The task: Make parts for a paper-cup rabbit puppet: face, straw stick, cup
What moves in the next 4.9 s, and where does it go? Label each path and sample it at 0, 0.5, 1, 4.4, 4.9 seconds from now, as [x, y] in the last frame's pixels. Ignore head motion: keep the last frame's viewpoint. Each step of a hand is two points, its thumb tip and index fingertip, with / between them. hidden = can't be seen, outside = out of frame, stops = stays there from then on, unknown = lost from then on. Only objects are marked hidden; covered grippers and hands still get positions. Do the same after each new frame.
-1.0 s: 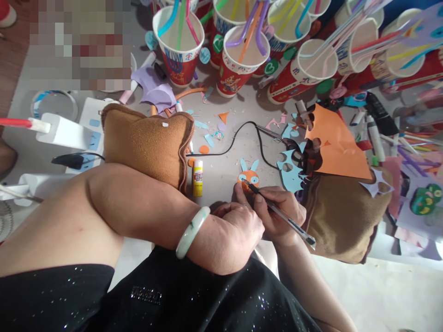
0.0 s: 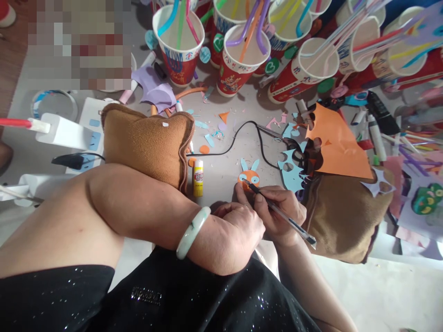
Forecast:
black and clear pen: [281, 215] [282, 215] [283, 215] [297, 216] [298, 216]
right hand: [256, 194]/[260, 196] [257, 194]/[261, 196] [257, 194]/[260, 197] [269, 193]/[274, 196] [269, 193]/[274, 198]

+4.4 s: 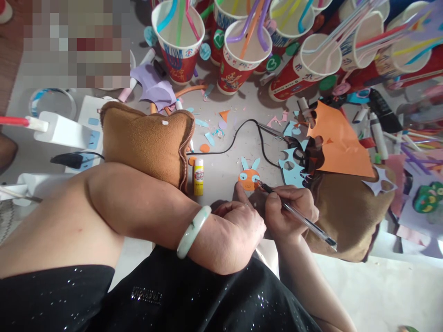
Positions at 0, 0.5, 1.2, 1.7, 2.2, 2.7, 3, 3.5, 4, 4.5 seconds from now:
black and clear pen: [298, 215] [299, 215] [308, 219] [306, 214] [289, 214] [282, 213] [283, 212] [269, 204] [263, 203] [259, 211]
right hand: [270, 192]/[275, 195] [269, 192]/[274, 197] [281, 195]/[291, 195] [288, 191]/[300, 185] [280, 188]/[276, 179] [275, 190]/[274, 181] [279, 190]/[276, 183] [265, 186]/[259, 180] [262, 186]/[255, 180] [255, 206]/[246, 199]

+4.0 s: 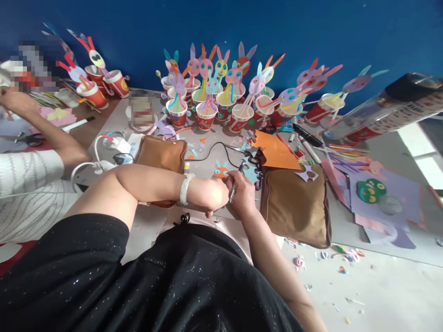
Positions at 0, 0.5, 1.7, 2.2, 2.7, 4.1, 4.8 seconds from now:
black and clear pen: [233, 192] [231, 199] [222, 201] [234, 183] [235, 182] [232, 175] [233, 176]
left hand: [208, 211]/[210, 206] [220, 197]/[212, 194] [215, 194]/[210, 193] [207, 187]/[206, 188] [212, 150]/[214, 151] [202, 138]/[204, 139] [206, 139]/[208, 140]
right hand: [229, 179]/[225, 176] [227, 194]/[222, 190] [226, 199]/[219, 193] [233, 186]/[224, 181] [230, 183]/[223, 179] [224, 175]/[221, 175] [224, 176]/[220, 174]

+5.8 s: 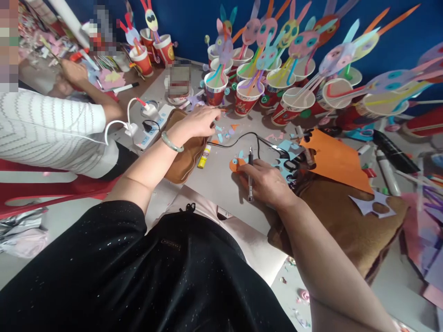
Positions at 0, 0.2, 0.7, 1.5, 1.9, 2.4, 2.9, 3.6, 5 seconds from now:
black and clear pen: [251, 174] [250, 173] [249, 175] [249, 175] [248, 174] [249, 175] [249, 175] [257, 169] [278, 156]
yellow glue stick: [204, 157] [204, 157] [204, 157] [210, 154] [213, 147] [213, 157] [212, 159] [218, 163] [280, 139]
left hand: [211, 128]/[217, 122] [208, 129]/[215, 125] [209, 117]/[207, 119] [206, 157]/[200, 160] [212, 150]/[205, 154] [215, 150]/[211, 151] [214, 150]/[213, 153] [217, 168]/[210, 168] [280, 143]/[259, 149]
right hand: [243, 174]/[238, 173] [243, 174]/[237, 173] [242, 174]/[237, 173] [240, 176]/[236, 172] [241, 177]/[236, 172] [240, 177]/[236, 172] [240, 176]/[236, 172] [246, 169]/[241, 166] [268, 150]/[280, 153]

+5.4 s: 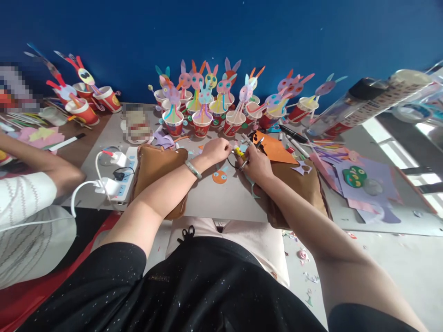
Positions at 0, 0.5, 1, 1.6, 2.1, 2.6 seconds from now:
black and clear pen: [245, 160] [226, 171] [224, 166] [224, 171] stops
yellow glue stick: [238, 151] [232, 157] stops
left hand: [230, 147]/[226, 154] [227, 137]/[225, 143] [227, 136]/[224, 142] [228, 138]/[225, 144] stops
right hand: [241, 157]/[244, 154] [228, 172]/[223, 170] [224, 168]/[221, 167] [314, 156]/[313, 155] [330, 141]/[335, 144] [318, 158]/[323, 152]

